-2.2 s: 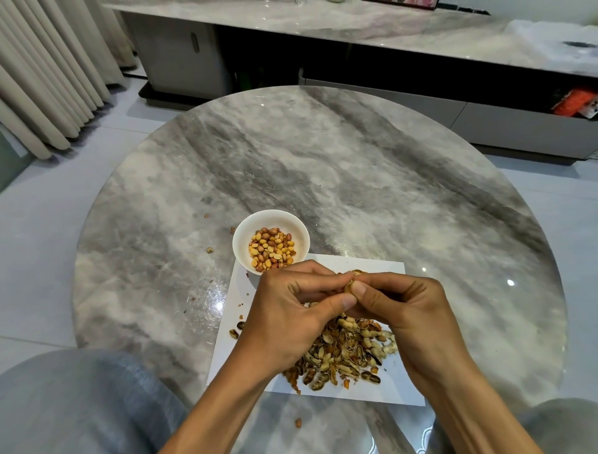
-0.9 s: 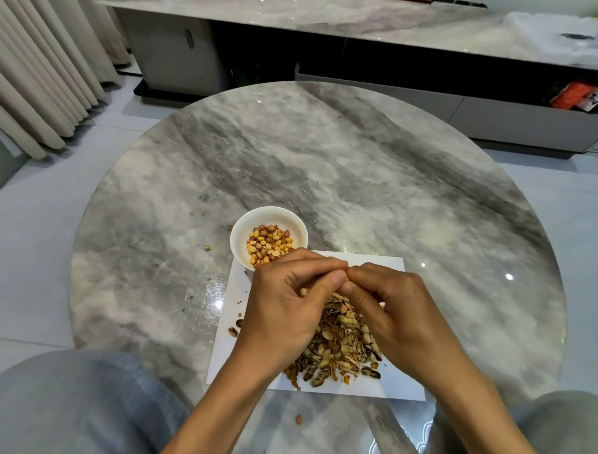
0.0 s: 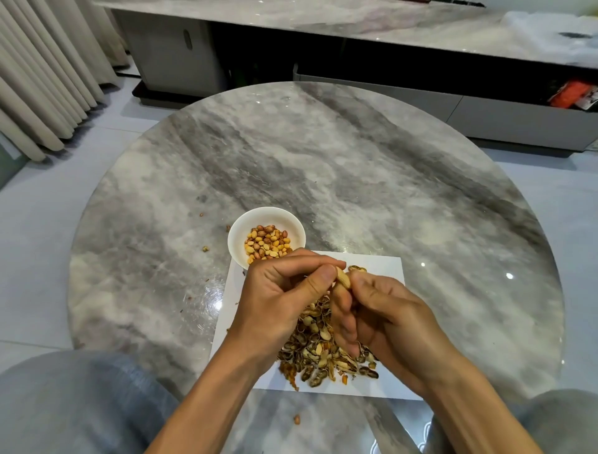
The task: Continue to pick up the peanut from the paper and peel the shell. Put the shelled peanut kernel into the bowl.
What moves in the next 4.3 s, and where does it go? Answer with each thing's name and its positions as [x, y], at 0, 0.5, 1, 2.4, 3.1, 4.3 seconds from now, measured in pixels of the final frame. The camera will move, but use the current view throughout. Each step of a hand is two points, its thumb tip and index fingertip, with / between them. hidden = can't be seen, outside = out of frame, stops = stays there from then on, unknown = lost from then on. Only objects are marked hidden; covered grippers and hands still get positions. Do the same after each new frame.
pile of peanut shells: [323, 344] [323, 344] [323, 344] [342, 340] [343, 339] [325, 342]
left hand: [335, 270]/[344, 266] [332, 268]/[334, 263] [352, 274]/[351, 266] [330, 324]/[328, 322] [334, 315]/[331, 311] [296, 285]/[296, 274]
right hand: [345, 274]/[334, 310] [334, 281]/[325, 265] [336, 275]/[317, 275] [361, 346]/[367, 335] [380, 338]/[373, 332] [322, 274]/[319, 270]

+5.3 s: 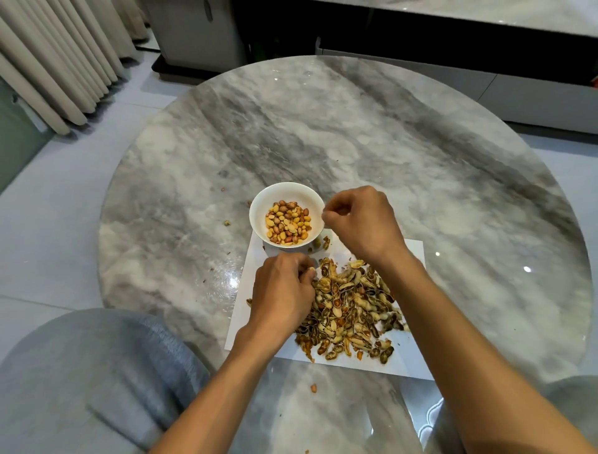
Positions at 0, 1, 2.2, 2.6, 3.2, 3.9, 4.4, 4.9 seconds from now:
peanut pod: hidden [343, 257] [353, 244] [352, 244] [358, 254] [362, 251] [364, 252] [349, 271]
left hand: [312, 267]/[314, 261] [338, 261]/[340, 249] [351, 249]/[354, 236] [349, 253]/[359, 232] [357, 261]/[361, 239] [358, 253]/[368, 233] [354, 258]/[365, 240] [326, 264]/[332, 253]
right hand: [326, 214]/[322, 217] [342, 260]/[343, 259] [349, 254]/[340, 247] [349, 250]/[342, 242] [357, 258]/[350, 248] [361, 252]/[352, 241] [365, 254]/[351, 248] [359, 271]/[351, 265]

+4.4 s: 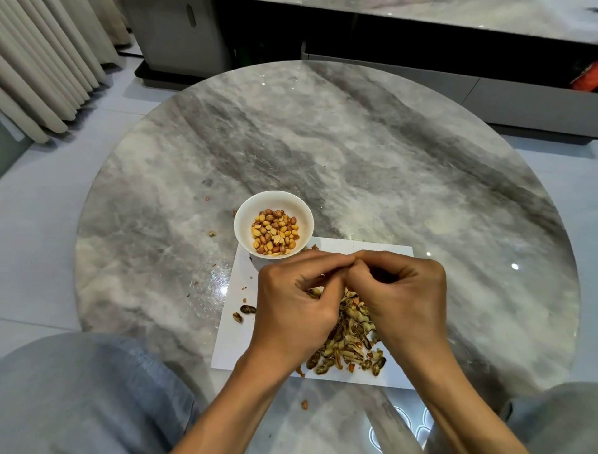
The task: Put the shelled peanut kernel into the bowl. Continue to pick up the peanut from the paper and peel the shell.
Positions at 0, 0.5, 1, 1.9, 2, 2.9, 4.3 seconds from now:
peanut pod: [352, 264] [338, 282] hidden hidden hidden hidden hidden
peanut pod: hidden hidden hidden [340, 255] [341, 254] [340, 252] [347, 272]
left hand: [342, 270]/[353, 251] [315, 275]/[319, 264] [308, 275]/[312, 264] [342, 261]/[346, 245] [337, 257]/[345, 246] [333, 258]/[338, 245] [348, 276]/[355, 249]
right hand: [353, 265]/[338, 260] [348, 281]/[340, 276] [340, 271]/[336, 264] [344, 264]/[335, 251] [345, 262]/[336, 249] [338, 259]/[329, 247] [351, 276]/[348, 264]

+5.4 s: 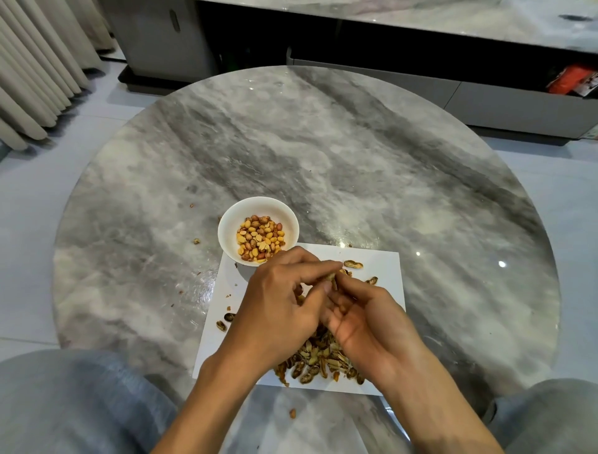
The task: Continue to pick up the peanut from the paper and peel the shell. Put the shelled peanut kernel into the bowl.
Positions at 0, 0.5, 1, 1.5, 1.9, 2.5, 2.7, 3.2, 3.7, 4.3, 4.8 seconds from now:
peanut pod: [332, 277] [306, 289] hidden hidden hidden hidden hidden hidden hidden hidden hidden
peanut pod: hidden [291, 258] [291, 258] [291, 258] [291, 258] [291, 258] [291, 258] [291, 258] [304, 261] [321, 277] [328, 270]
pile of peanut shells: [320, 352] [320, 352] [320, 352] [320, 352] [316, 337] [313, 324] [310, 324] [314, 345] [317, 353] stops
left hand: [328, 280]/[342, 259] [310, 289]/[315, 266] [242, 294]/[241, 279] [288, 309]/[280, 284] [294, 309]/[293, 285] [222, 312]/[223, 297] [234, 310]/[244, 307] [281, 290]/[291, 272] [290, 276]/[294, 262] [315, 281]/[317, 267] [330, 281]/[332, 268]
right hand: [329, 276]/[320, 273] [340, 305]/[325, 295] [278, 191]/[249, 194] [366, 308]/[354, 299] [334, 344]/[323, 316] [369, 302]/[369, 285] [364, 312]/[359, 298] [306, 255]/[307, 246] [310, 263]/[303, 260] [322, 283]/[309, 281] [320, 277]/[306, 273]

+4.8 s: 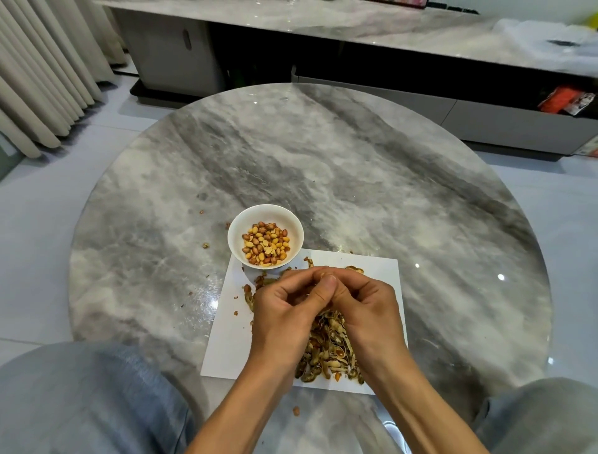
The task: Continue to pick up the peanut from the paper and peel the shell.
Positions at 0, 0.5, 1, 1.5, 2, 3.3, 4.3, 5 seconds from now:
left hand: [333, 281]/[335, 270] [337, 284]/[338, 253] [327, 278]/[332, 260] [326, 278]/[329, 267] [321, 268]/[325, 256] [317, 264]/[326, 255] [325, 273]/[330, 255] [328, 277]/[329, 261]
right hand: [324, 279]/[311, 274] [337, 275]/[326, 267] [335, 279]/[330, 268] [333, 277]/[324, 267] [329, 275]/[324, 267] [334, 270]/[332, 253] [338, 269]/[328, 263] [330, 271]/[330, 269]

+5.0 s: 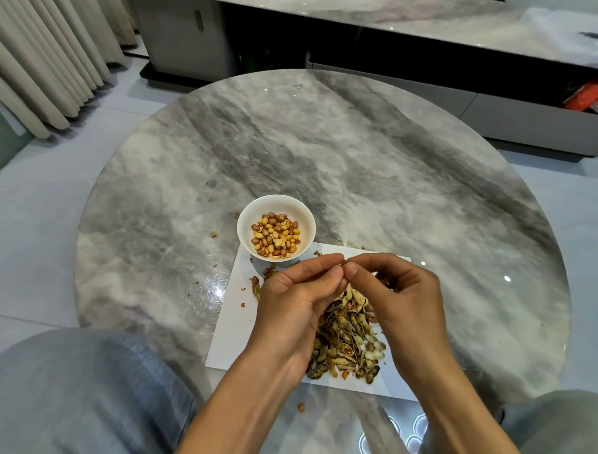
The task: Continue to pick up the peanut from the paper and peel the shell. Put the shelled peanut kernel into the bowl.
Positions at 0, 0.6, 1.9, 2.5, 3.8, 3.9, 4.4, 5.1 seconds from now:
peanut pod: [343, 266] [343, 268] [354, 297] [356, 290] [362, 262] [362, 263] [354, 275] hidden
left hand: [342, 275]/[344, 257] [338, 272]/[343, 256] [315, 276]/[334, 275] [356, 297]/[367, 282] [361, 268]/[366, 255] [361, 273]/[367, 256] [334, 273]/[336, 247] [289, 285]/[293, 272]
right hand: [345, 268]/[345, 266] [345, 269]/[336, 267] [358, 282]/[335, 261] [372, 271]/[339, 257] [364, 271]/[350, 264] [362, 272]/[349, 264] [355, 276]/[349, 284] [339, 282]/[341, 266]

